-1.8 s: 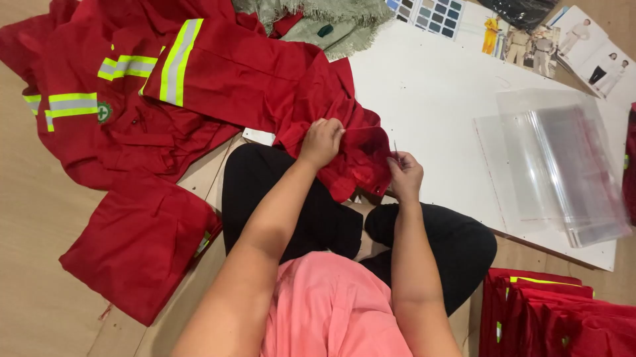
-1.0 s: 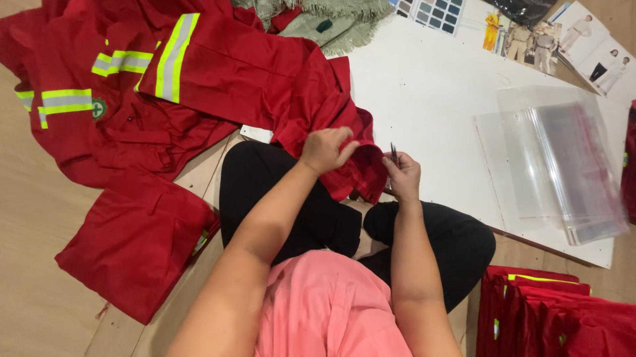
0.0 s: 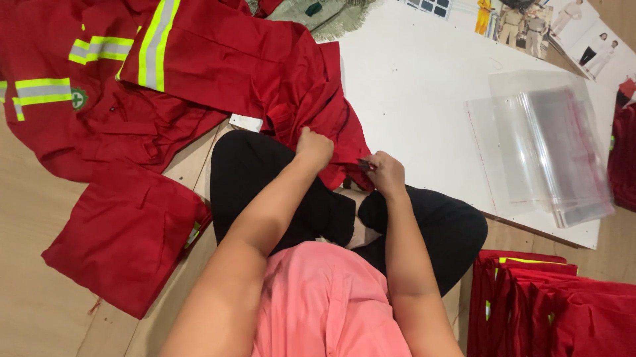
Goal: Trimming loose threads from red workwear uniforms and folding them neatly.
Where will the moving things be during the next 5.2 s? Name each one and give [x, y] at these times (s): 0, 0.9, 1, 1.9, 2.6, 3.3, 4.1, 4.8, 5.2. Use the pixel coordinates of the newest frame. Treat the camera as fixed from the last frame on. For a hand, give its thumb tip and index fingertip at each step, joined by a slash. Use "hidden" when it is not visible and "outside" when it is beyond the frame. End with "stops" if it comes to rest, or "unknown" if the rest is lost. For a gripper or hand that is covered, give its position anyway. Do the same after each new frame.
small black thread snips: [367, 164] [358, 190] [358, 191] [365, 178] [366, 176] [385, 159] [387, 146] [394, 162] [390, 159]
left hand: [323, 146]/[321, 150] [348, 162]/[351, 167] [356, 158]/[356, 171] [353, 174]/[357, 174] [353, 175]/[357, 175] [352, 161]/[353, 164] [360, 130]/[368, 134] [369, 142]/[373, 147] [370, 145]/[375, 149]
right hand: [368, 169]/[366, 163] [366, 189]/[359, 189] [363, 189]/[357, 189] [372, 176]/[375, 186] [370, 175]/[375, 187] [380, 166]/[383, 167] [376, 153]/[377, 156] [390, 167]/[400, 158] [387, 165]/[395, 156]

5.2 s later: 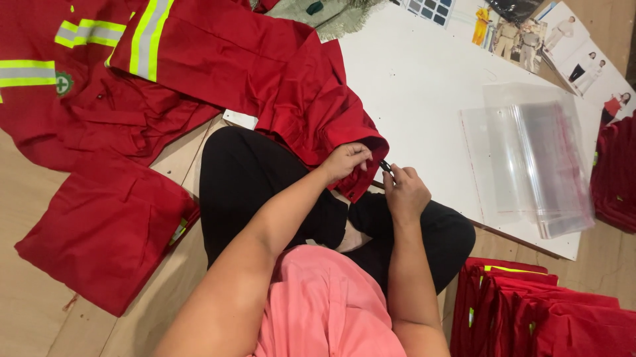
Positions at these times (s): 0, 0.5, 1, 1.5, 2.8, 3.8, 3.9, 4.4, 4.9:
small black thread snips: [388, 169] [413, 156] [408, 164] [355, 184] [377, 171] [365, 157] [358, 155] [368, 168] [375, 162]
left hand: [368, 154]/[373, 158] [366, 149]/[369, 157] [364, 168]/[366, 170] [362, 171]/[363, 171] [363, 170]/[365, 170] [324, 152]/[330, 155] [328, 154]/[335, 160] [345, 156]/[342, 158] [350, 165]/[351, 162]
right hand: [384, 174]/[392, 166] [389, 164]/[400, 159] [396, 172]/[396, 172] [353, 189]/[357, 185] [379, 176]/[382, 169] [343, 155]/[357, 164] [342, 155]/[356, 166] [347, 174]/[363, 181] [373, 169]/[376, 164]

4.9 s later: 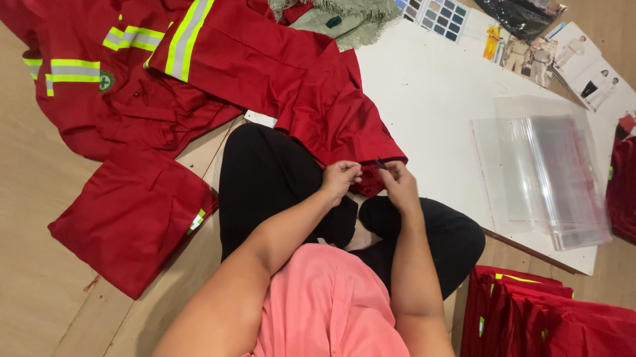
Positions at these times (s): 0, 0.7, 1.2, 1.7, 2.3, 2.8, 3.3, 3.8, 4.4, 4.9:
small black thread snips: [383, 166] [367, 164] [378, 161] [387, 159] [391, 161] [395, 156] [396, 157] [389, 166] [399, 162] [403, 159]
left hand: [358, 168]/[359, 165] [358, 169]/[359, 167] [361, 173]/[362, 174] [334, 143]/[339, 137] [355, 157]/[353, 156] [323, 116]/[315, 110] [331, 147]/[331, 151] [365, 169]/[366, 154] [359, 157]/[360, 155] [350, 139]/[344, 141]
right hand: [380, 171]/[383, 168] [366, 173]/[374, 164] [373, 167]/[378, 165] [384, 162]/[387, 150] [387, 164]/[391, 147] [388, 163]/[393, 148] [388, 162]/[397, 150] [379, 164]/[384, 157] [396, 165]/[394, 157] [392, 155]/[391, 158]

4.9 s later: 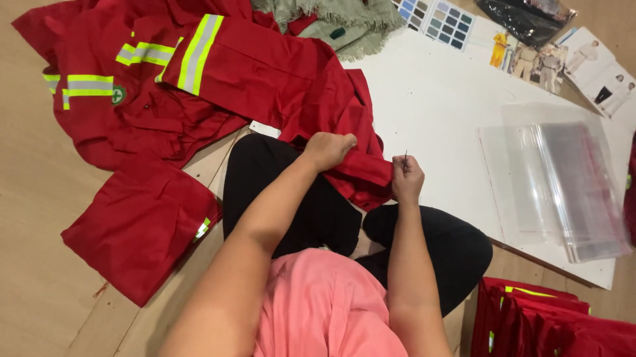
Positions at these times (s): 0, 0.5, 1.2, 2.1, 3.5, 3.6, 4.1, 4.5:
red work trousers with reflective stripe: [297, 87] [298, 92] [300, 91] [298, 88] [286, 90] [285, 93] [287, 91] [295, 85]
small black thread snips: [405, 163] [406, 166] [409, 163] [375, 158] [407, 137] [405, 138] [407, 140] [412, 139]
left hand: [352, 144]/[346, 146] [364, 179]/[363, 162] [379, 167]/[373, 166] [361, 144]/[363, 149] [349, 119]/[347, 117] [359, 129]/[356, 130] [363, 158]/[362, 154] [360, 154]/[361, 153]
right hand: [395, 159]/[394, 162] [392, 163]/[393, 167] [396, 163]/[396, 166] [373, 164]/[380, 157] [405, 141]/[409, 143] [404, 142]/[408, 144] [404, 146]/[408, 146] [403, 144]/[415, 136]

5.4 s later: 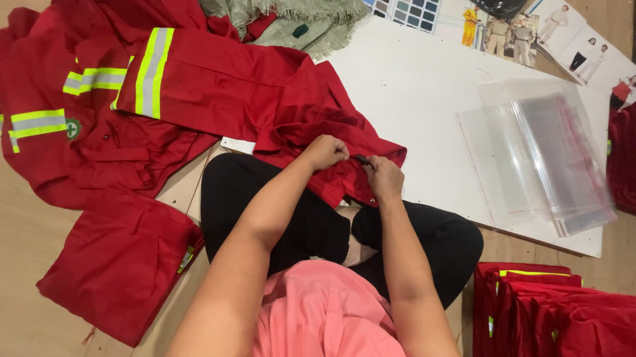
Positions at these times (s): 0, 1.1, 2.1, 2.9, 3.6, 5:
red work trousers with reflective stripe: [265, 97] [266, 102] [267, 96] [266, 94] [266, 96] [285, 121]
small black thread snips: [364, 161] [397, 151] [339, 168] [387, 162] [380, 165] [445, 222]
left hand: [346, 159]/[346, 158] [319, 126]/[319, 129] [333, 152]/[332, 153] [318, 150]/[319, 145] [309, 137]/[310, 136] [302, 158]/[302, 151]
right hand: [364, 169]/[368, 162] [388, 154]/[395, 153] [338, 175]/[342, 171] [380, 167]/[378, 160] [367, 163]/[373, 166] [427, 216]/[432, 218]

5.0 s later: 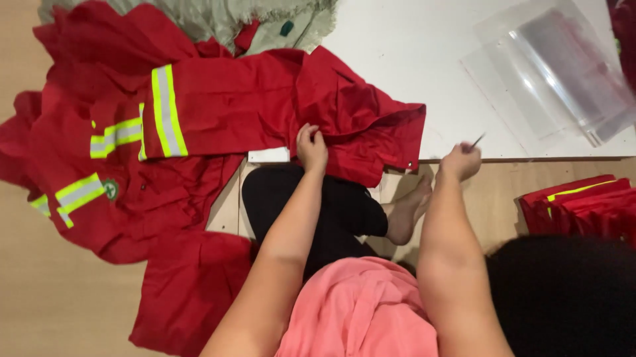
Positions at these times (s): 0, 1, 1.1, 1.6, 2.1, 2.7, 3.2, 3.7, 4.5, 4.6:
red work trousers with reflective stripe: [292, 107] [278, 109] [273, 107] [265, 93] [265, 90] [268, 105] stops
small black thread snips: [475, 143] [428, 143] [422, 147] [409, 137] [373, 161] [391, 121] [388, 125] [388, 131] [393, 127] [394, 126]
left hand: [320, 133]/[318, 128] [349, 156]/[349, 142] [338, 150]/[342, 134] [361, 201]/[364, 183] [317, 142]/[310, 118] [353, 169]/[346, 169] [337, 114]/[323, 98] [323, 104]/[325, 106] [369, 144]/[366, 143] [365, 124]/[361, 119]
right hand: [456, 144]/[461, 144] [411, 151]/[417, 149] [408, 162]/[410, 158] [412, 144]/[406, 141] [375, 166]/[369, 164] [373, 125]/[383, 128] [370, 128]/[380, 132] [371, 134]/[380, 139] [379, 128]/[385, 129] [378, 129]/[383, 131]

